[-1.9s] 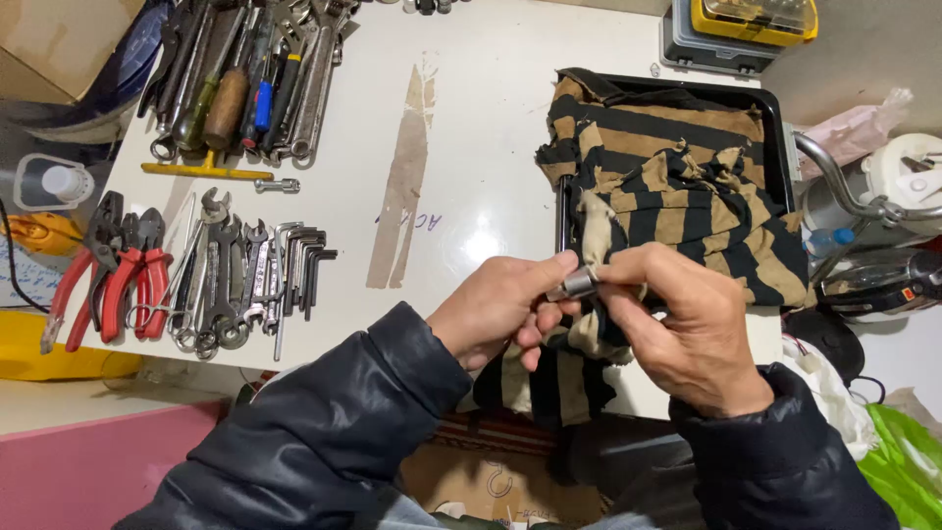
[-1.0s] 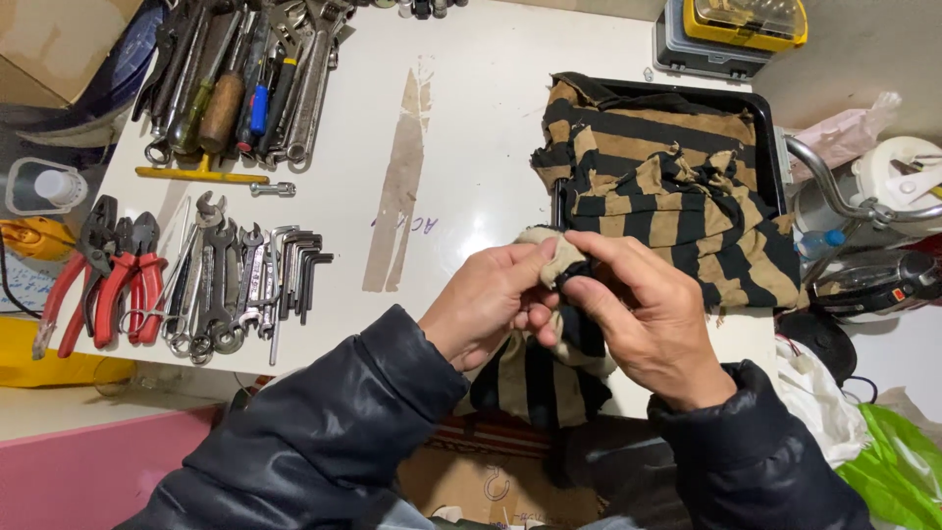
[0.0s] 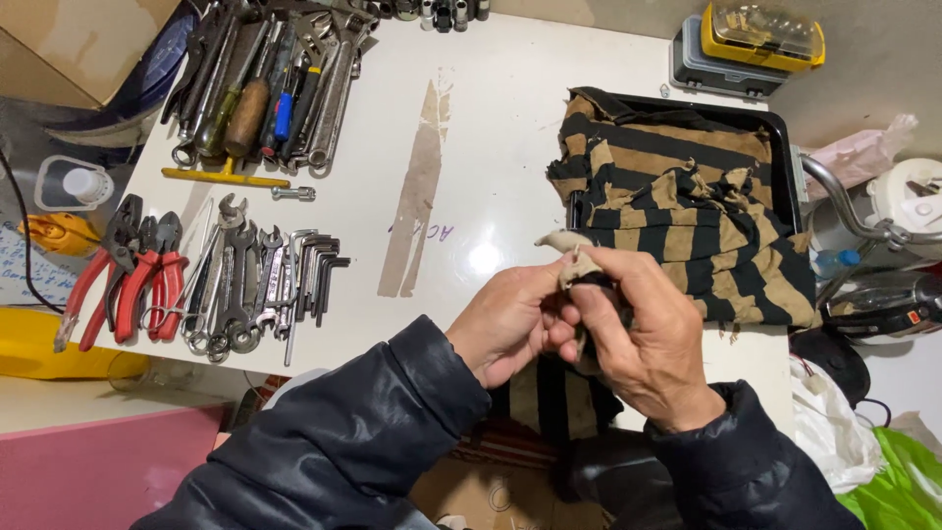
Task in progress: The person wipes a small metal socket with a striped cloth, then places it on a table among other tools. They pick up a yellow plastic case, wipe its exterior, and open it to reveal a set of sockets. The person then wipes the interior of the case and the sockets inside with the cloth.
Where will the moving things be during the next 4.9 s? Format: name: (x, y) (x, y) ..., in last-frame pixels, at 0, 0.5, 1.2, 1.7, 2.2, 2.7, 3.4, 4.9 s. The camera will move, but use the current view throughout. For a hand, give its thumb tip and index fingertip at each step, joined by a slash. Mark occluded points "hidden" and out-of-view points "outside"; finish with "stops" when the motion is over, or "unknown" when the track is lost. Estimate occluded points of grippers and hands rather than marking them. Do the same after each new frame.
small metal socket: hidden (581, 277) (585, 300) (583, 297) hidden hidden hidden (569, 259)
small striped wiping cloth: (571, 356) (584, 349) (586, 352) (585, 352) (580, 360) (588, 359) (584, 358) (558, 380)
left hand: (582, 252)/(591, 293) (584, 249)/(593, 286) (593, 272)/(595, 303) (589, 269)/(595, 297) (588, 267)/(600, 296) (593, 264)/(613, 295) (597, 274)/(606, 301) (562, 239)/(576, 274)
right hand: (608, 264)/(597, 256) (618, 269)/(607, 246) (610, 260)/(596, 254) (606, 268)/(599, 249) (596, 274)/(603, 259) (612, 277)/(605, 262) (611, 274)/(594, 255) (622, 260)/(676, 305)

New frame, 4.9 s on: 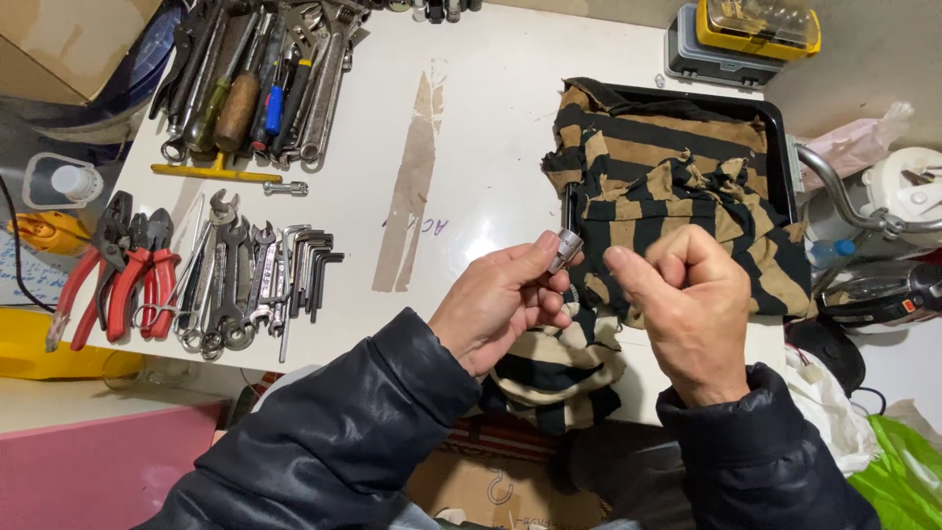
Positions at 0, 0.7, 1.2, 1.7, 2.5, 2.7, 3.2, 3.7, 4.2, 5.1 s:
small metal socket: (564, 250) (563, 244) (560, 239) (533, 230) hidden hidden hidden hidden hidden hidden
small striped wiping cloth: (556, 368) (556, 368) (556, 368) (554, 345) (559, 328) (574, 325) (574, 326) (553, 338) (556, 328) (578, 338)
left hand: (556, 230)/(571, 266) (549, 224)/(570, 259) (547, 220)/(566, 257) (524, 218)/(544, 220) (558, 253)/(566, 254) (572, 261)/(569, 234) (573, 259)/(567, 254) (564, 263)/(562, 281) (560, 264)/(564, 273) (569, 278)/(579, 261)
right hand: (617, 250)/(672, 294) (644, 231)/(607, 272) (548, 329)/(551, 294) (591, 286)/(607, 307) (587, 264)/(586, 235) (593, 250)/(576, 245) (596, 271)/(590, 259) (573, 284)/(579, 264) (593, 275)/(588, 264) (603, 259)/(576, 254)

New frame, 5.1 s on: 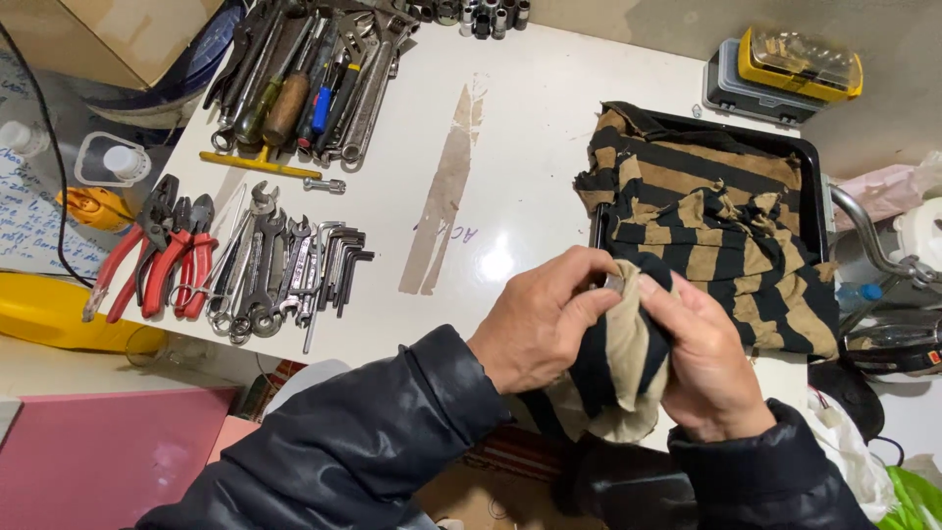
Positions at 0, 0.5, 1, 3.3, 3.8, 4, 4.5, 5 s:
small striped wiping cloth: (615, 353) (625, 353) (610, 340) hidden hidden hidden (605, 343) (603, 393)
large black and tan striped cloth: (708, 236) (708, 236) (708, 236) (708, 236) (708, 236) (708, 236) (716, 250) (715, 265)
left hand: (609, 293)/(619, 278) (619, 298)/(633, 273) (593, 252)/(594, 285) (501, 29)/(504, 27) (509, 25)/(513, 20) (519, 25)/(518, 13) (651, 198)/(642, 172) (669, 222)/(653, 224)
right hand: (639, 279)/(612, 272) (644, 281)/(622, 281) (646, 291)/(637, 264) unknown

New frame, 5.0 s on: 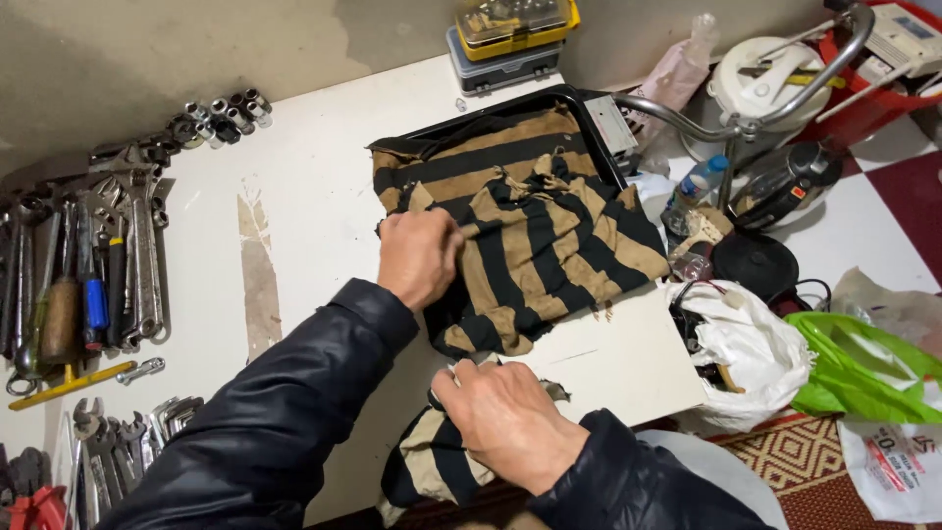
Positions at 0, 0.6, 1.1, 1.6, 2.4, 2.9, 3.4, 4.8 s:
small striped wiping cloth: (442, 449) (444, 453) (441, 459) (438, 457) (464, 465) (472, 477) (478, 439) (484, 415)
large black and tan striped cloth: (527, 243) (518, 223) (534, 227) (542, 227) (519, 229) stops
left hand: (459, 231)/(448, 240) (399, 151)/(402, 149) (454, 211)/(413, 188) (458, 239)/(448, 223) (463, 298)/(449, 280) (445, 420)/(438, 386) (449, 442)/(443, 403) (436, 451)/(447, 414)
right hand: (480, 400)/(457, 393) (482, 412)/(465, 417) (481, 416)/(466, 420) (469, 417)/(457, 422) (468, 399)/(461, 369) (459, 392)/(477, 375) outside (458, 504)/(447, 470)

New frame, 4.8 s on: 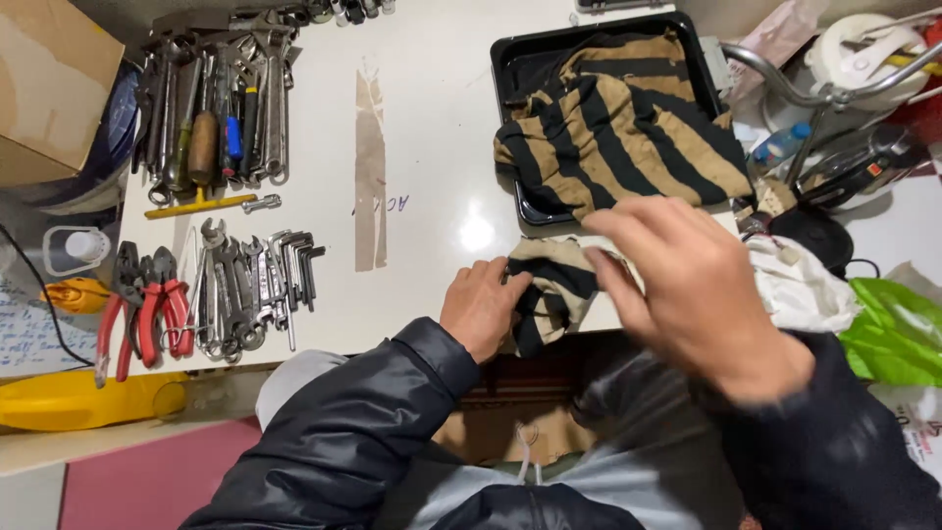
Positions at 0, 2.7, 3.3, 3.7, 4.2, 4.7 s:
small striped wiping cloth: (551, 291) (512, 255) stops
yellow plastic case with clear lid: hidden outside (650, 137) (679, 187) (644, 167) (647, 197)
left hand: (509, 306)/(525, 275) (479, 261)/(477, 263) (496, 298)/(488, 268) (507, 294)/(492, 283) (512, 288)/(494, 282) (519, 289)/(506, 273)
right hand: (590, 255)/(586, 227) outside (670, 190)/(685, 107) (702, 243)/(719, 155) (661, 221)/(684, 135) (658, 252)/(675, 165)

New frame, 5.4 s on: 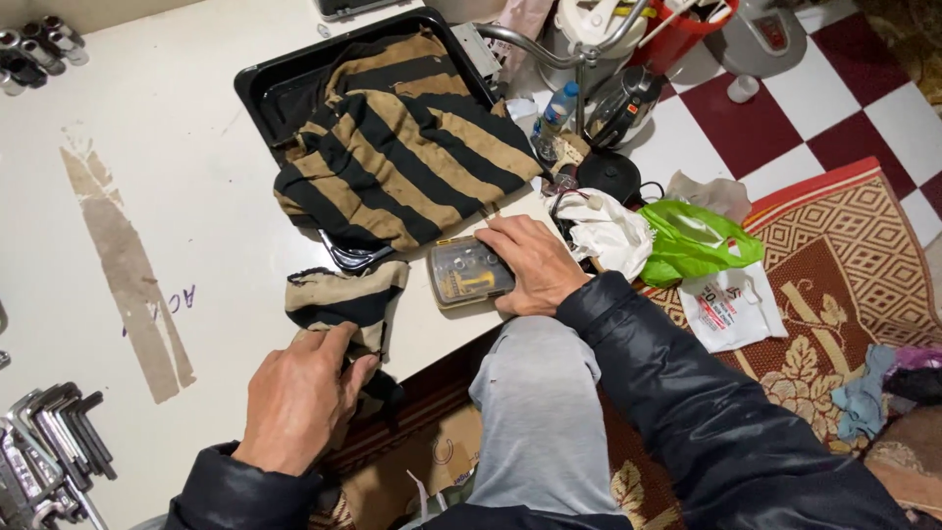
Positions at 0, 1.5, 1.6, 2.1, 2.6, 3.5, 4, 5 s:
large black and tan striped cloth: (400, 150) (400, 150) (400, 150) (400, 150) (400, 150) (400, 150) (422, 137) (451, 148)
yellow plastic case with clear lid: (478, 269) (457, 271) (457, 271) (474, 267) (440, 243) (312, 127) (264, 145) (244, 148)
black rectangular tray: (380, 132) (380, 132) (380, 132) (380, 132) (380, 132) (380, 132) (392, 136) (437, 145)
left hand: (369, 361)/(350, 331) (370, 353)/(356, 328) (373, 354)/(357, 331) (375, 349)/(357, 331) (404, 314)/(399, 307) (327, 145)/(341, 116) (277, 160)/(276, 134) (260, 162)/(259, 140)

